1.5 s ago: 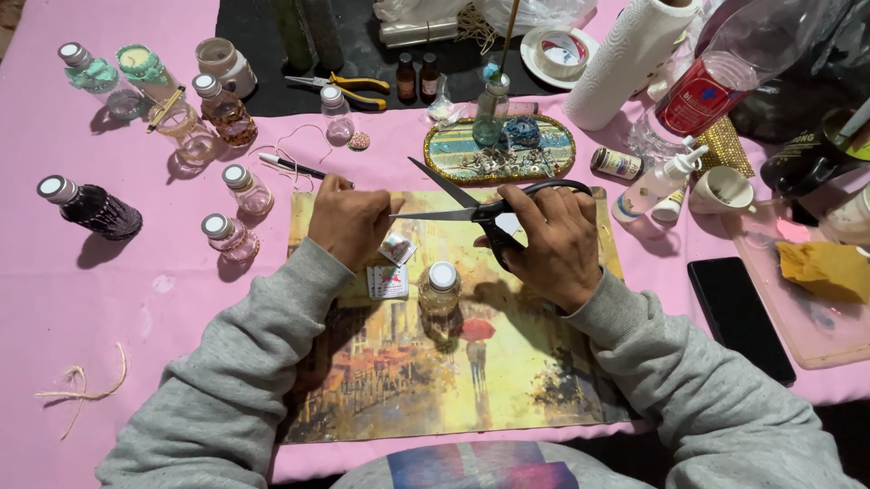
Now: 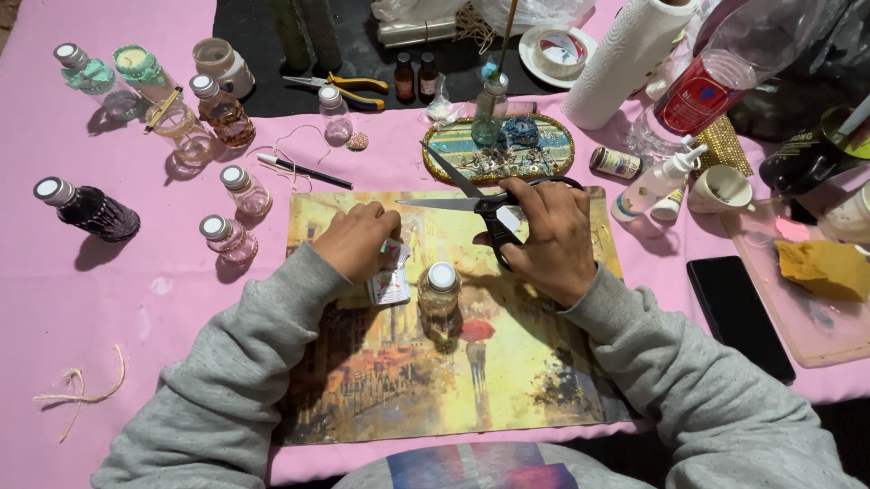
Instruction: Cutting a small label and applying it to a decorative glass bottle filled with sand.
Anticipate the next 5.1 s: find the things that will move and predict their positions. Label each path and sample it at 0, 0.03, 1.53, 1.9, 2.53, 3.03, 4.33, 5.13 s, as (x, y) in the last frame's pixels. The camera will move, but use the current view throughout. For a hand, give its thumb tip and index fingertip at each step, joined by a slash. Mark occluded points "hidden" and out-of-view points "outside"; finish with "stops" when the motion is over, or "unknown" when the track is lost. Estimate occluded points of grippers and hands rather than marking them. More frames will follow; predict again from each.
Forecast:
black-handled scissors: (492, 205) (492, 205) (477, 287) stops
small colorful printed label: (393, 253) (392, 253) (450, 229) (457, 235) stops
left hand: (385, 256)/(392, 232) (389, 256)/(392, 232) (444, 259)/(437, 225) (450, 262)/(443, 230) stops
right hand: (488, 236)/(506, 182) (488, 236)/(505, 183) (487, 346)/(455, 298) (489, 344)/(456, 293) (489, 341)/(453, 293) (484, 339)/(453, 291) (471, 334)/(456, 295) (463, 330)/(459, 303)

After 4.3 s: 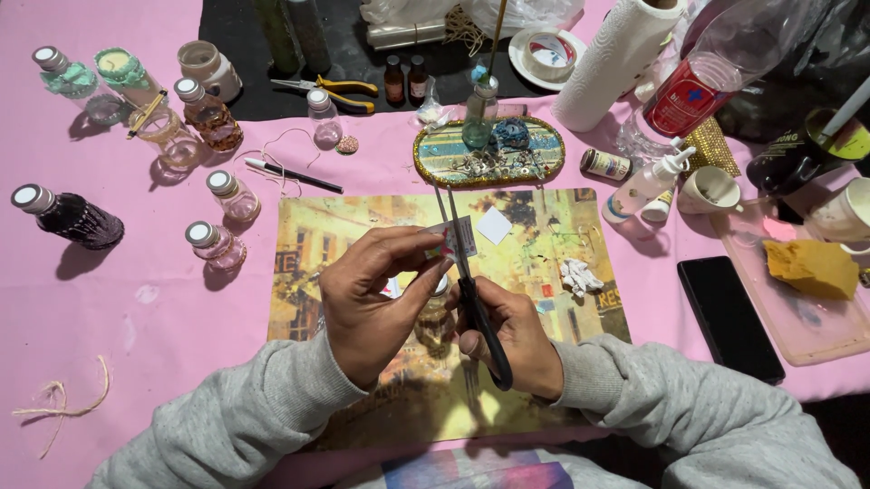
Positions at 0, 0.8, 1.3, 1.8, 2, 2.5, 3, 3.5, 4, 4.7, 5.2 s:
black-handled scissors: (468, 289) (469, 290) (469, 291) (470, 290) (470, 290) (470, 286) (515, 249) (473, 292) (473, 286) stops
left hand: (442, 265)/(437, 237) (445, 266)/(439, 236) (446, 266)/(440, 235) (444, 266)/(439, 234) (445, 266)/(439, 235) (446, 263)/(441, 230) (433, 255)/(414, 231) (429, 253)/(424, 232) (435, 256)/(431, 235) stops
right hand: (464, 340)/(449, 300) (456, 337)/(452, 309) (456, 335)/(450, 310) (452, 335)/(457, 316) (451, 335)/(459, 318) (449, 325)/(462, 316) (497, 286)/(486, 274) (480, 348)/(451, 305) (479, 336)/(450, 304) stops

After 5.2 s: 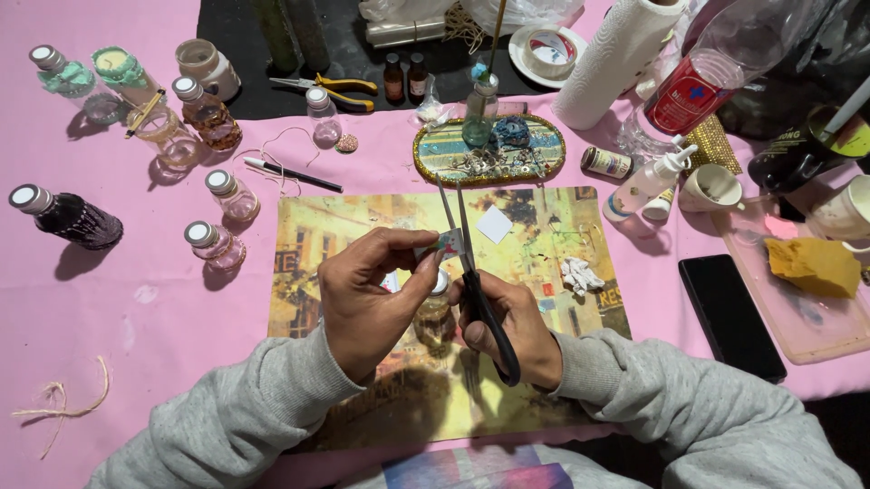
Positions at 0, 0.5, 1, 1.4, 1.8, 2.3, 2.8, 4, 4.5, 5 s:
left hand: (436, 258)/(431, 237) (436, 257)/(432, 235) (436, 256)/(431, 235) (436, 257)/(431, 236) (436, 257)/(431, 236) (428, 249)/(395, 212) (428, 250)/(416, 228) stops

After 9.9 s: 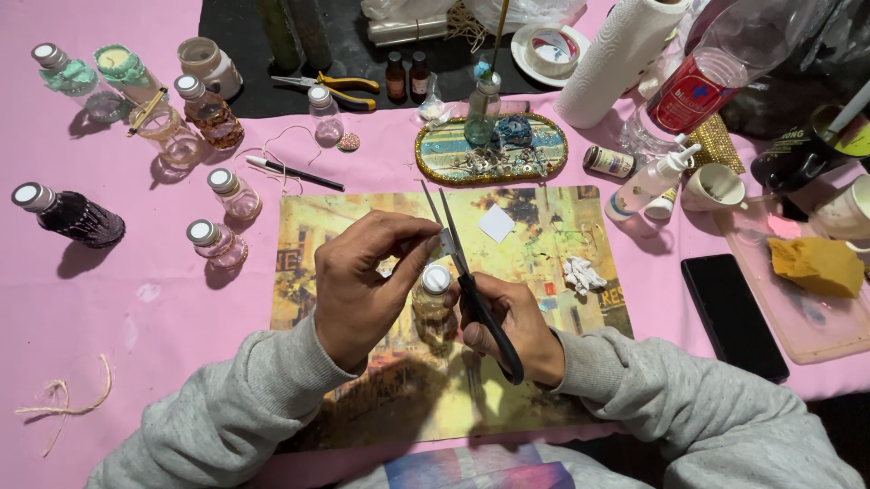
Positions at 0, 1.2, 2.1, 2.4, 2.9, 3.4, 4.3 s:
black-handled scissors: (468, 285) (467, 284) (466, 284) (466, 283) (473, 238) (491, 251) (493, 265)
left hand: (431, 244)/(434, 227) (432, 246)/(435, 229) (431, 246)/(433, 227) (431, 245)/(433, 227) (420, 231)/(420, 208) (419, 234)/(409, 224) (428, 249)/(418, 213)
right hand: (470, 333)/(448, 300) (460, 330)/(449, 304) (459, 328)/(445, 304) (455, 328)/(449, 305) (454, 269)/(470, 259) (507, 290)/(520, 249) (467, 241)/(463, 219)

